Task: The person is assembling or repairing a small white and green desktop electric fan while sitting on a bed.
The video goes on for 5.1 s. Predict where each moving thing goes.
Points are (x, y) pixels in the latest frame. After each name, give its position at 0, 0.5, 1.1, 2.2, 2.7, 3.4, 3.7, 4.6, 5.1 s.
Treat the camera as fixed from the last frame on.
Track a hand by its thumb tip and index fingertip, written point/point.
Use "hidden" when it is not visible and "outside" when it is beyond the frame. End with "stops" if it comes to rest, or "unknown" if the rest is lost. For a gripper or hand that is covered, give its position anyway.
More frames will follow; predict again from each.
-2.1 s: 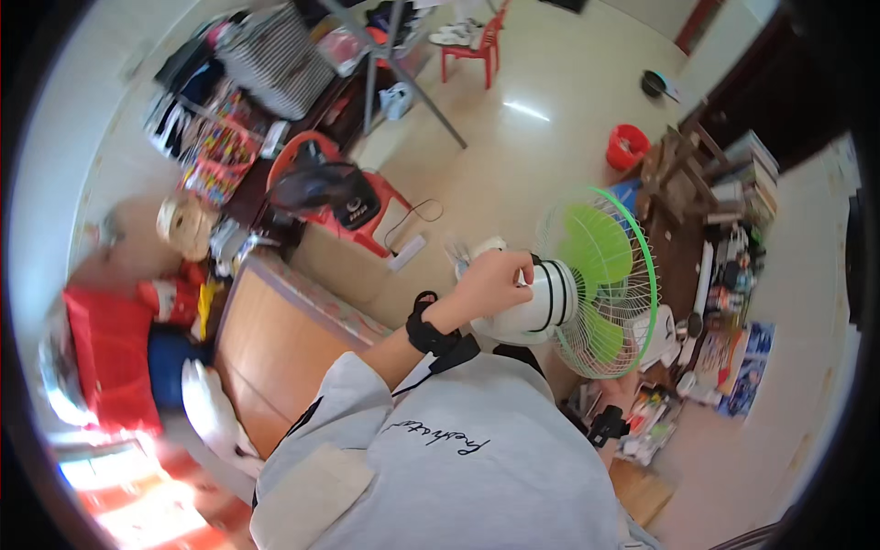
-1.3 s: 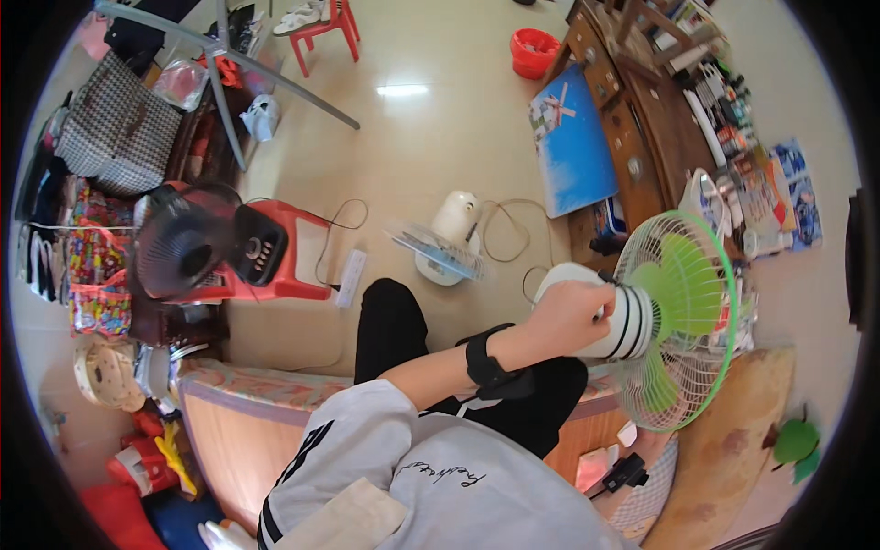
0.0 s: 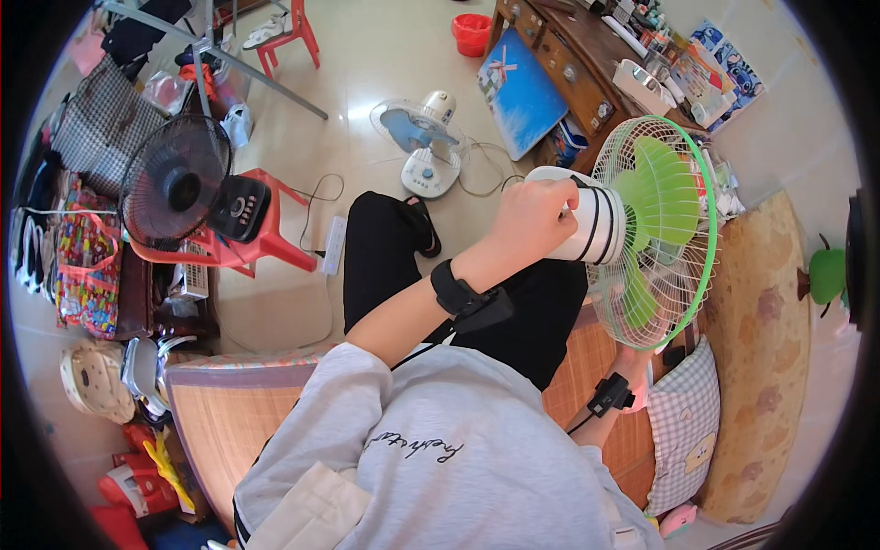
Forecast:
white and green desk fan: (630, 230) (589, 196) (447, 210) (454, 207) (444, 209) (434, 202) stops
left hand: (567, 214)/(566, 205) (518, 192)/(516, 185) (402, 207)/(399, 205) (415, 195)/(412, 193) (416, 174)/(412, 166) (255, 267)/(260, 276) (260, 221)/(264, 238) (338, 212)/(337, 194) (450, 172)/(503, 84)
right hand: (661, 311)/(650, 295) (647, 264)/(638, 249) (500, 242)/(487, 238) (478, 255)/(464, 252) (447, 268)/(435, 274) (489, 261)/(492, 263) (515, 225)/(514, 227) (646, 118)/(652, 111) (605, 153)/(606, 151)

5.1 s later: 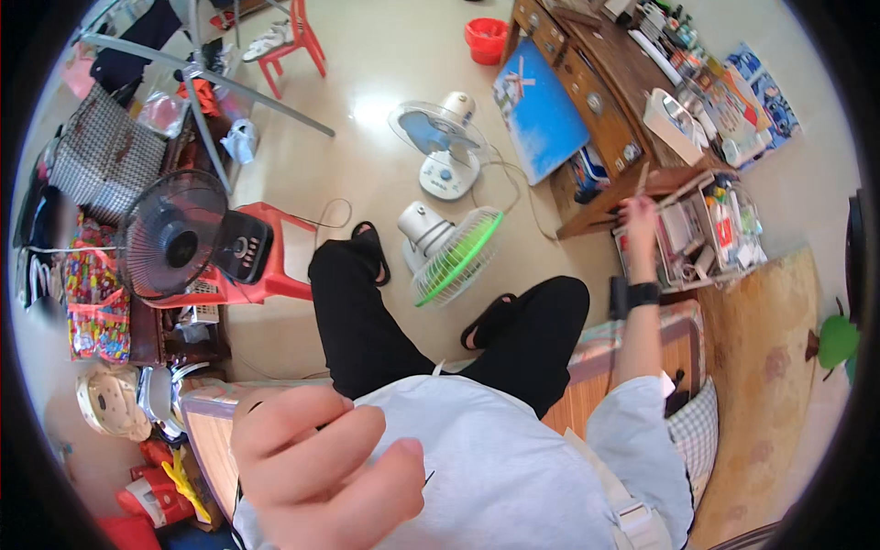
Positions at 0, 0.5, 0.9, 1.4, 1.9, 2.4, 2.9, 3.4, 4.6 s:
white and green desk fan: (447, 250) (447, 250) (461, 253) (457, 244) (449, 235) (446, 240) (423, 243) stops
small thin screwdriver: (641, 186) (538, 282) (510, 291) (502, 284) (483, 282) (501, 280) (496, 276) (479, 266) (470, 284)
left hand: (428, 457)/(454, 534) (424, 281)/(437, 268) (427, 292)/(423, 258) (442, 296)/(423, 256) (419, 258)/(411, 247) (409, 255)/(399, 241) (365, 249)/(355, 242) (383, 253)/(364, 248) (384, 251)/(372, 250)
right hand: (638, 210)/(640, 207) (511, 288)/(516, 287) (486, 301)/(491, 295) (477, 299)/(483, 294) (460, 298)/(466, 291) (479, 292)/(484, 275) (479, 288)/(487, 269) (471, 272)/(480, 251) (469, 290)/(465, 279)

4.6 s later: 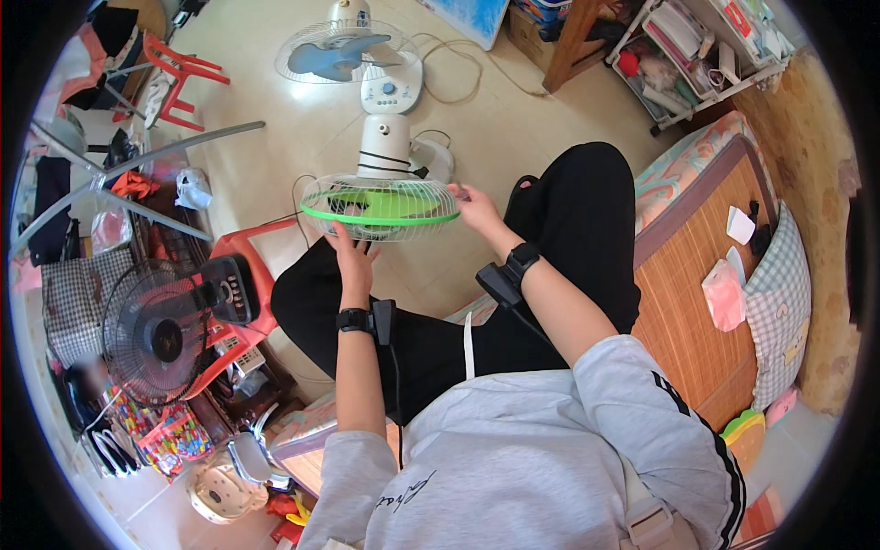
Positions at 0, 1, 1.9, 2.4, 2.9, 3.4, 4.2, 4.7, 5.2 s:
white and green desk fan: (382, 190) (385, 176) (384, 172) (384, 174) (383, 178) (372, 176) (391, 161) (434, 138) (479, 116)
small thin screwdriver: (459, 194) (451, 196) (481, 188) (488, 205) (501, 195) (492, 176) (479, 148) (537, 132) (572, 140)
left hand: (333, 224)/(331, 226) (383, 223)/(345, 205) (406, 200)/(332, 181) (403, 199)/(328, 183) (401, 203)/(329, 184) (385, 219)/(327, 185) (371, 236)/(338, 187) (428, 213)/(384, 178) (441, 174)/(417, 142)
right hand: (461, 201)/(450, 191) (448, 209)/(437, 202) (474, 203)/(471, 203) (471, 209)/(476, 219) (484, 204)/(478, 208) (471, 184)/(479, 163) (461, 165)/(468, 152) (509, 146)/(519, 130) (542, 148)/(551, 137)

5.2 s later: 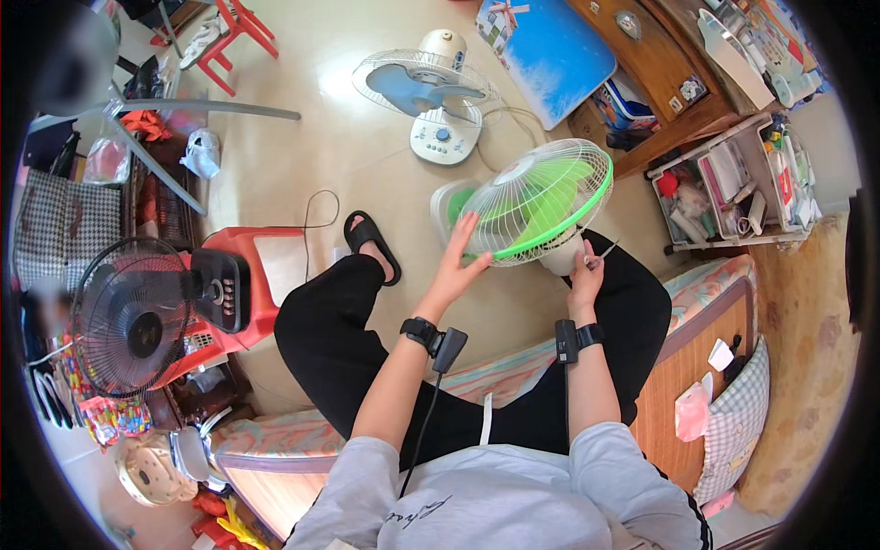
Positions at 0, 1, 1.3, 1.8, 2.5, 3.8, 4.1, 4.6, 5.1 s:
white and green desk fan: (536, 209) (526, 216) (522, 219) (480, 225) (449, 267) (435, 258) (431, 259) (428, 265) (427, 266)
small thin screwdriver: (605, 253) (603, 246) (602, 244) (557, 250) (511, 309) (487, 290) stops
left hand: (491, 260)/(476, 219) (434, 237)/(415, 234) (445, 240)/(432, 234) (372, 235)/(356, 228) (345, 222)/(313, 194) (405, 256)/(402, 241) (392, 260)/(386, 242) (379, 255)/(367, 240) (380, 264)/(368, 243)
right hand: (577, 253)/(587, 243) (581, 258)/(587, 242) (579, 254)/(587, 253) (532, 259)/(538, 261) (481, 303)/(479, 301) (474, 303)/(473, 292) (468, 307)/(468, 296) (476, 311)/(475, 297) (476, 312)/(476, 299)

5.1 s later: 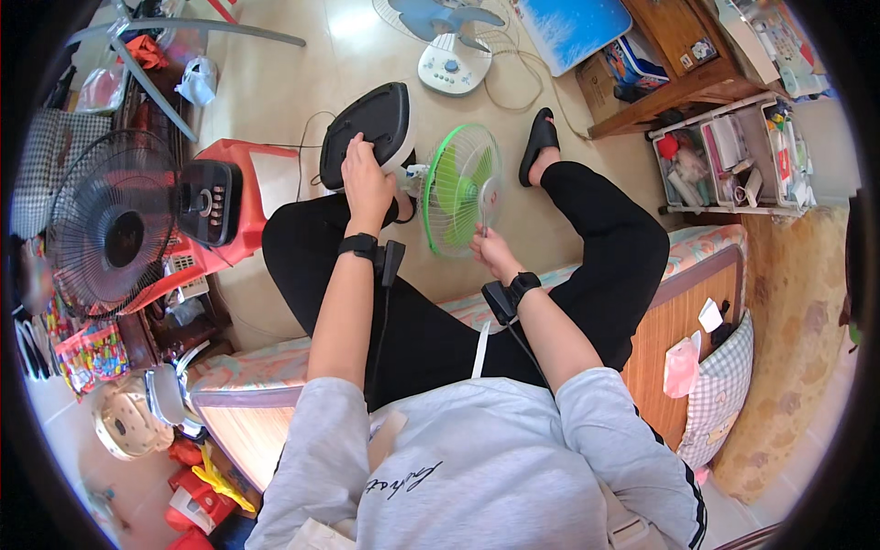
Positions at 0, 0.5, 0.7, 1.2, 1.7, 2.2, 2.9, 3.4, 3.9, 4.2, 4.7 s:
white and green desk fan: (429, 181) (427, 182) (420, 180) (419, 172) (424, 166) (416, 169) (419, 163) (444, 171) (461, 155) (466, 154) (468, 159)
small thin screwdriver: (484, 217) (472, 217) (467, 220) (462, 197) hidden hidden hidden hidden hidden hidden (477, 219)
left hand: (383, 171)/(374, 147) (396, 180)/(373, 139) (396, 177)/(372, 134) (399, 166)/(376, 125) (396, 158)/(379, 129) (368, 179)/(364, 155) (385, 180)/(337, 173) (489, 239)/(445, 229) (499, 239)/(445, 214) (482, 236)/(440, 197) (447, 231)/(431, 194)
right hand: (473, 237)/(473, 226) (475, 232)/(473, 222) (467, 228)/(472, 223) (462, 201)/(466, 202) (461, 204)/(468, 201) (430, 194)/(452, 190) (436, 187)/(459, 181) (461, 180)/(485, 186) (488, 167)/(497, 176) (489, 176)/(497, 181) (470, 190)/(475, 184)

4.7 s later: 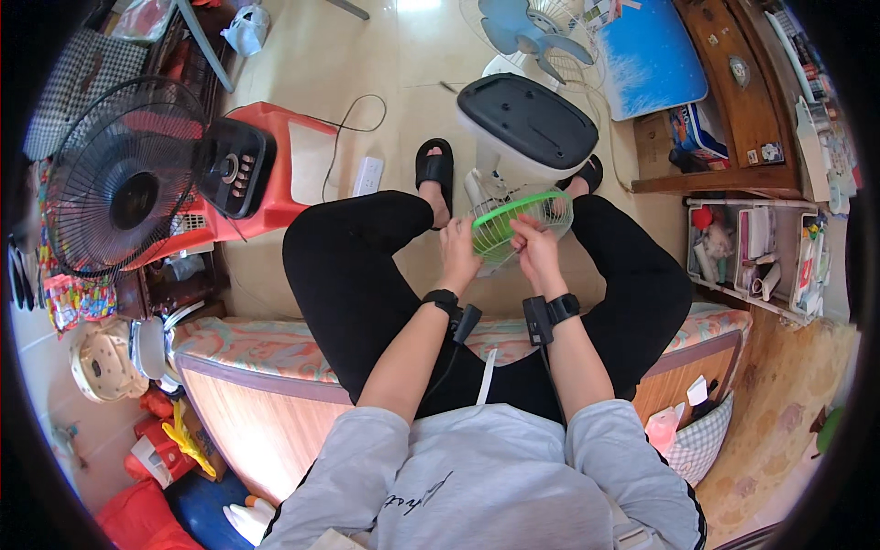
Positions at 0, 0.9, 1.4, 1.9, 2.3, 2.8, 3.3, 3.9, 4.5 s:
white and green desk fan: (518, 190) (528, 173) (527, 184) (524, 186) stops
small thin screwdriver: (513, 253) (519, 264) (512, 271) (515, 270) (526, 267) (526, 276) (533, 220) hidden hidden
left hand: (478, 255)/(472, 215) (471, 217)/(482, 193) (474, 227)/(489, 196) (448, 218)/(435, 198) (459, 225)/(445, 199) (450, 220)/(451, 199) (448, 220)/(450, 204) (446, 224)/(448, 212) (448, 219)/(450, 212)
right hand: (514, 223)/(519, 217) (527, 226)/(527, 212) (536, 224)/(532, 223) (538, 222)/(532, 226) (544, 221)/(539, 222) (543, 231)/(535, 227) (527, 225)/(515, 233) (499, 226)/(512, 196) (498, 236)/(511, 204)

